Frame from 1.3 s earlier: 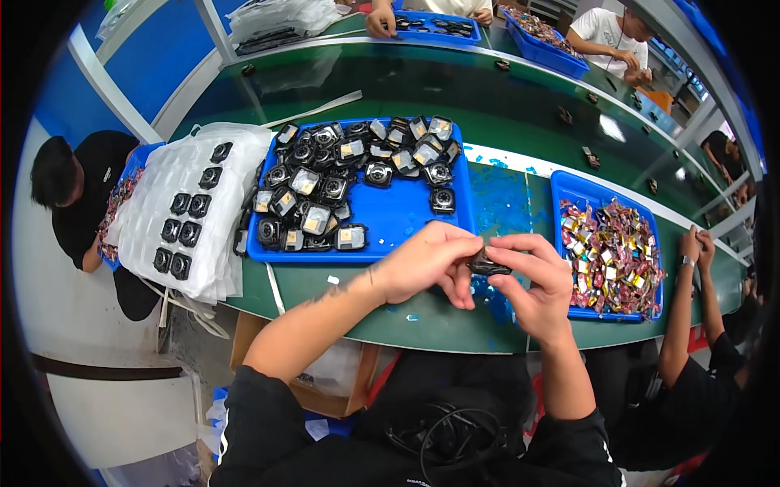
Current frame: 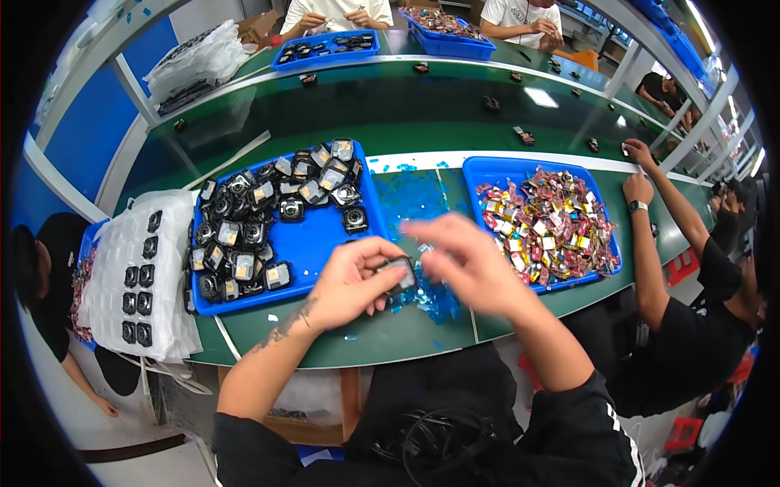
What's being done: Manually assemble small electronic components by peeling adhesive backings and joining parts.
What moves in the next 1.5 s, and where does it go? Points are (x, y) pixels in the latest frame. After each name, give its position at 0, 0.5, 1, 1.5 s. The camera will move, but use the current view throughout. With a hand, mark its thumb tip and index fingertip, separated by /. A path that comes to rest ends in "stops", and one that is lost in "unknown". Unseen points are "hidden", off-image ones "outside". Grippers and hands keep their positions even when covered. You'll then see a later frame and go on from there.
black square plastic housing: (397, 274) (378, 241) (361, 230) (365, 223)
left hand: (404, 270)/(407, 263) (381, 241)/(380, 228) (367, 228)/(371, 218) (403, 268)/(402, 230)
right hand: (436, 251)/(423, 226) (495, 205)/(498, 195) (516, 198)/(514, 190) (501, 202)/(496, 197)

